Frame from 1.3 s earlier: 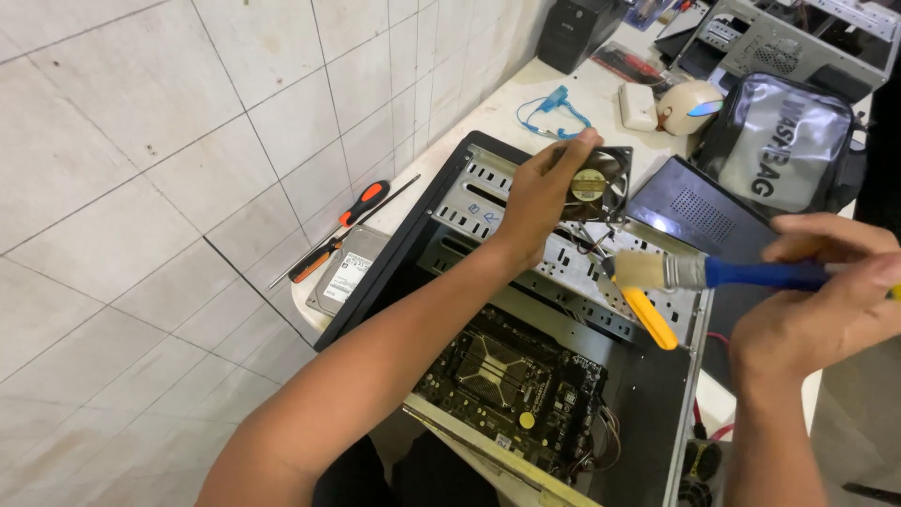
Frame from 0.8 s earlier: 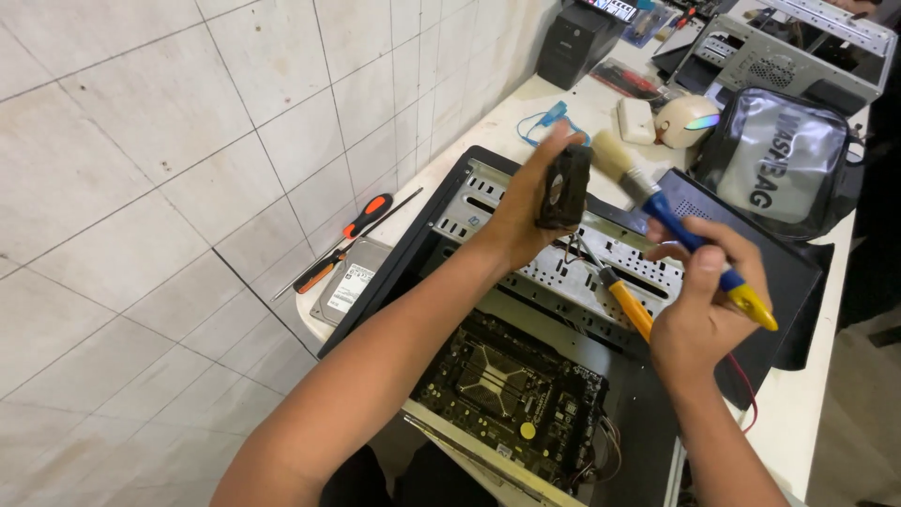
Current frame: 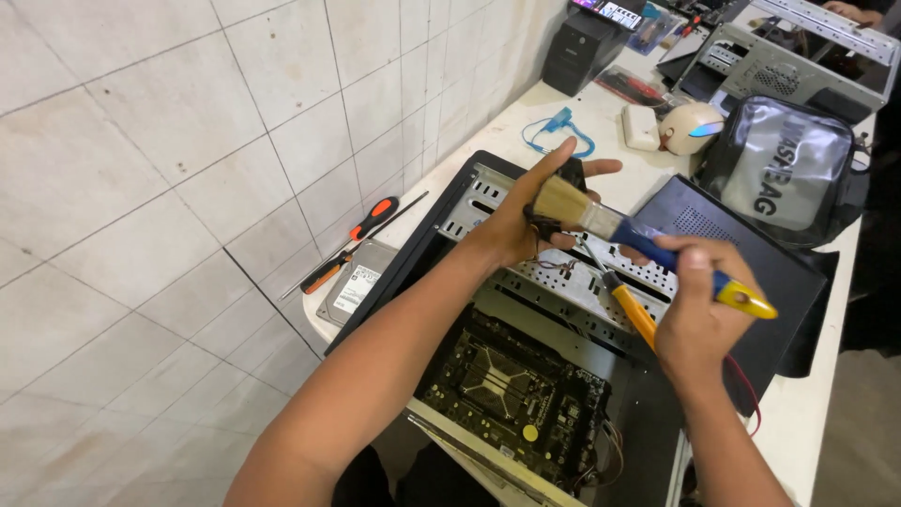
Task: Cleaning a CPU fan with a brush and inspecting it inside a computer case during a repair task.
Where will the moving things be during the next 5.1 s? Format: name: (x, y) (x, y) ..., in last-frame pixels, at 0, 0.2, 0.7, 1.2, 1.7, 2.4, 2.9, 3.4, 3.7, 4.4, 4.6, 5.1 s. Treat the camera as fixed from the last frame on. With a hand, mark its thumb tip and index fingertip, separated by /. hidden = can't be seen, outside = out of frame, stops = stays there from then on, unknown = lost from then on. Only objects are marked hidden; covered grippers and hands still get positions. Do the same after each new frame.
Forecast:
black CPU fan: (558, 194) (557, 204) (552, 196) (559, 201) (549, 189) (565, 192) (561, 191) (552, 187) (557, 195) (564, 202) (564, 201) (572, 206)
paintbrush with blue and yellow handle: (649, 246) (686, 229) (667, 245) (650, 270) (683, 241) (671, 227) (668, 227) (633, 242) (675, 216) (663, 226) (645, 230) (639, 244)
left hand: (570, 144)/(621, 169) (569, 143)/(590, 186) (567, 147)/(563, 195) (575, 158)/(576, 199) (567, 146)/(579, 155) (558, 146)/(582, 175) (554, 144)/(588, 167) (537, 132)/(568, 161) (511, 124)/(589, 164) (532, 135)/(596, 173) (534, 135)/(591, 179) (554, 143)/(592, 178)
right hand: (695, 248)/(667, 251) (729, 236)/(705, 232) (704, 232)/(680, 238) (678, 245)/(655, 267) (711, 233)/(687, 237) (681, 238)/(674, 225) (677, 235)/(669, 233) (651, 245)/(643, 246) (683, 227)/(670, 224) (691, 229)/(673, 227) (668, 225)/(653, 224) (657, 245)/(643, 248)

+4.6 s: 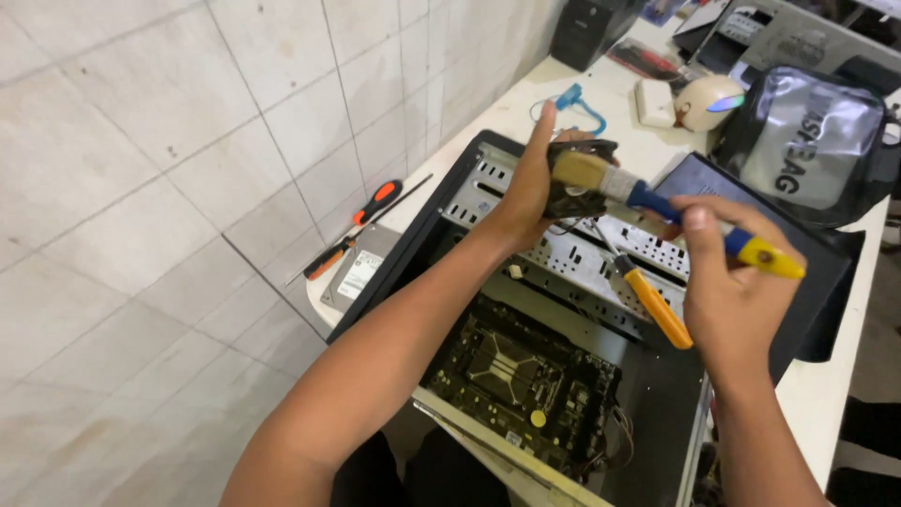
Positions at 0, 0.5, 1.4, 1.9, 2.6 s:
paintbrush with blue and yellow handle: (667, 210) (661, 225) (659, 230) (647, 239) (632, 242)
left hand: (550, 107)/(610, 155) (571, 116)/(611, 155) (553, 111)/(620, 128) (576, 125)/(627, 123) (559, 120)/(612, 131)
right hand: (693, 205)/(676, 204) (681, 226)/(665, 230) (685, 239)/(669, 235) (666, 247)/(645, 246) (646, 259)/(633, 254)

